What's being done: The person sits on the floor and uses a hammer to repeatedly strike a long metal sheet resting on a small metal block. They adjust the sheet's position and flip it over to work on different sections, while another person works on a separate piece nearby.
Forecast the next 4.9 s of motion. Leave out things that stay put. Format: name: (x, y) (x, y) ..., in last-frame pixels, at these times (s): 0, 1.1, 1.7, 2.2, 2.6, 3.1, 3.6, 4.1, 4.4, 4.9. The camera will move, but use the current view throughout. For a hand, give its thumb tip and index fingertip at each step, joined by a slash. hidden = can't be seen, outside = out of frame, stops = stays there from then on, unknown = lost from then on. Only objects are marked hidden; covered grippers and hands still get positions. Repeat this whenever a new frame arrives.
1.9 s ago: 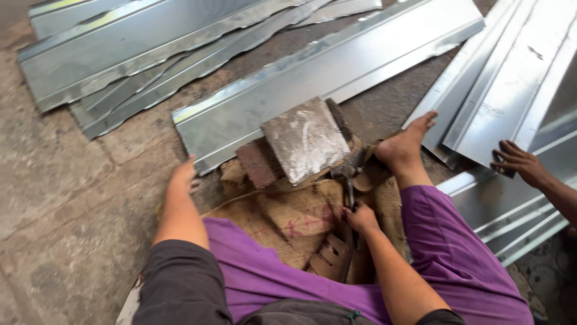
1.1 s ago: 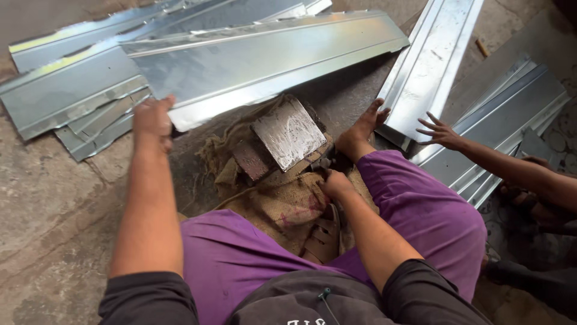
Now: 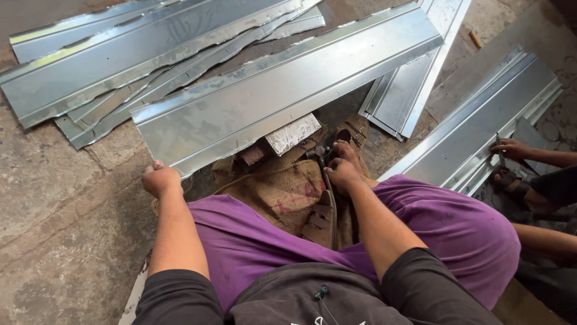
long galvanized metal sheet: (293, 86) (306, 76) (291, 80) (289, 85) (289, 86) (293, 82) (287, 82) (290, 80) (278, 78) (284, 76)
metal hammer: (326, 173) (324, 167) (338, 149) (338, 146) (341, 134) (310, 121) (308, 119) (304, 121) (296, 123) (454, 60)
left hand: (155, 160)/(159, 165) (204, 157)/(176, 129) (220, 157)/(212, 123) (230, 153)/(223, 123) (228, 152)/(223, 123) (224, 153)/(220, 124) (215, 149)/(221, 124) (235, 151)/(224, 120) (229, 139)/(247, 117) (224, 141)/(244, 120)
right hand: (325, 168)/(330, 165) (321, 172)/(329, 169) (333, 150)/(331, 149) (333, 142)/(332, 145) (335, 137)/(339, 137) (310, 133)/(315, 123) (309, 134)/(314, 126) (306, 137)/(310, 130) (298, 137)/(304, 125) (439, 72)/(448, 40)

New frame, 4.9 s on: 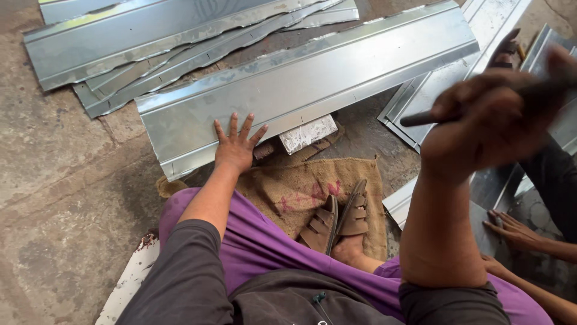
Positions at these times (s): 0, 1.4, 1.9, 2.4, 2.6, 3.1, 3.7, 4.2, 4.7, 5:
metal hammer: (505, 101) (411, 159) (469, 138) (428, 94) (363, 145) (376, 143) (316, 143) (379, 155) (386, 137) (336, 127)
right hand: (485, 111)/(500, 79) (398, 147)/(406, 134) (417, 148)/(432, 128) (391, 128)/(397, 114) (351, 141)/(352, 138) (358, 150)/(361, 144) (323, 150)/(321, 148) (345, 153)/(348, 141) (362, 141)/(367, 129) (335, 147)/(338, 138)

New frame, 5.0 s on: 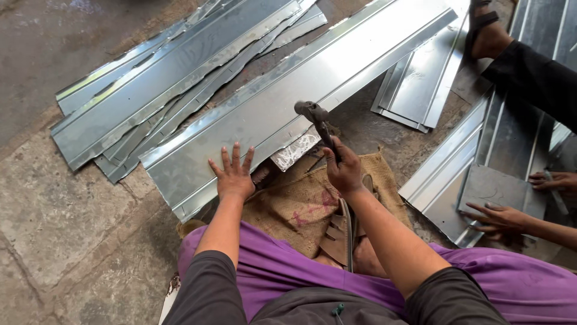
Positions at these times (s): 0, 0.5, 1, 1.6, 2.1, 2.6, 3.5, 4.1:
long galvanized metal sheet: (302, 95) (292, 103) (280, 112) (268, 125) (265, 122) (261, 127) (267, 125) (270, 125)
metal hammer: (324, 132) (320, 149) (321, 138) (358, 134) (347, 133) (505, 127) (340, 142) (326, 152)
left hand: (248, 175)/(251, 148) (222, 186)/(240, 161) (197, 209)/(203, 173) (247, 175)/(272, 152) (248, 177)/(267, 160) stops
right hand: (327, 151)/(328, 142) (323, 160)/(330, 150) (326, 155)/(333, 147) (362, 148)/(370, 144) (353, 148)/(357, 144) (462, 134)/(445, 119) (338, 156)/(337, 158) (324, 153)/(329, 148)

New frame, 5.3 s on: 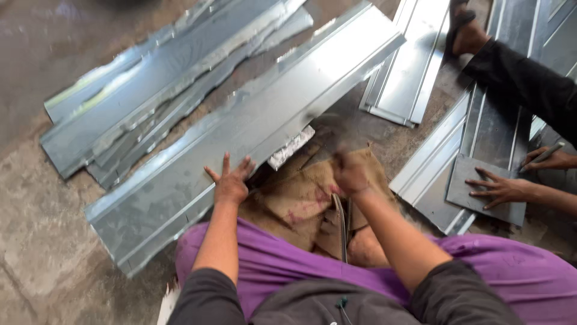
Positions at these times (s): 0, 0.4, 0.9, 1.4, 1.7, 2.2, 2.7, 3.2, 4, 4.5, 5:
long galvanized metal sheet: (252, 131) (252, 134) (255, 132) (254, 130) (254, 132) (260, 126) (263, 128) (256, 132) (247, 142) (235, 154) (232, 158)
metal hammer: (341, 153) (371, 111) (363, 85) (319, 113) (306, 164) (317, 146) (313, 150) (304, 158) (318, 153) (298, 158) (311, 160)
left hand: (236, 188)/(254, 165) (239, 190)/(257, 166) (240, 188)/(259, 167) (239, 189)/(257, 169) (241, 187)/(259, 167) (239, 188)/(256, 165) (240, 186)/(257, 165) (260, 184)/(260, 185) (215, 191)/(224, 188) (192, 208)/(205, 212) (233, 190)/(230, 185)
right hand: (331, 154)/(332, 146) (348, 138)/(350, 127) (356, 134)/(349, 123) (327, 148)/(325, 147) (314, 168)/(316, 162) (320, 161)/(320, 155) (325, 165)/(326, 161) (314, 172)/(319, 165) (324, 165)/(329, 158) (307, 172)/(311, 168) (319, 168)/(324, 172)

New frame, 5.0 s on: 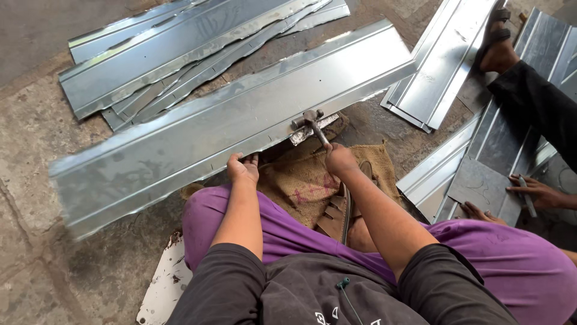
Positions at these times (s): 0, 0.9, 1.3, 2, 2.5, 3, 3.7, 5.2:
long galvanized metal sheet: (243, 122) (230, 122) (242, 116) (234, 115) (225, 118) (223, 122) (224, 127) (230, 125)
metal hammer: (320, 135) (342, 124) (344, 124) (338, 121) (361, 68) (328, 130) (339, 132) (469, 132)
left hand: (240, 153)/(237, 149) (221, 152)/(218, 146) (251, 147)/(258, 153) (289, 124)/(301, 93) (284, 125)/(300, 91) stops
right hand: (327, 143)/(331, 148) (346, 148)/(356, 137) (351, 145)/(358, 134) (342, 144)/(345, 143) (370, 110)/(370, 105) (338, 146)/(339, 141) (341, 157)/(341, 152) (414, 127)/(412, 129)

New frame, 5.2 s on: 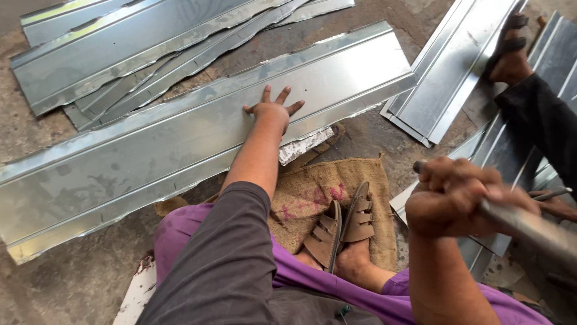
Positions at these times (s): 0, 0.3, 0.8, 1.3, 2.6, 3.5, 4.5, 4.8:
long galvanized metal sheet: (216, 134) (213, 138) (212, 134) (214, 132) (239, 120) (284, 104) (244, 125) (169, 22)
metal hammer: (509, 217) (339, 152) (329, 152) (329, 151) (374, 158) (336, 181) stops
left hand: (279, 139)/(302, 99) (278, 140)/(302, 98) (278, 135)/(302, 94) (278, 135)/(302, 94) (284, 132)/(289, 103) (278, 171)/(278, 146) (115, 176)/(122, 169) outside
right hand: (434, 179)/(431, 180) (340, 176)/(342, 172) (337, 175)/(340, 167) (337, 177)/(339, 169) (360, 173)/(359, 170) (380, 110)/(363, 116) (379, 98)/(380, 89) outside

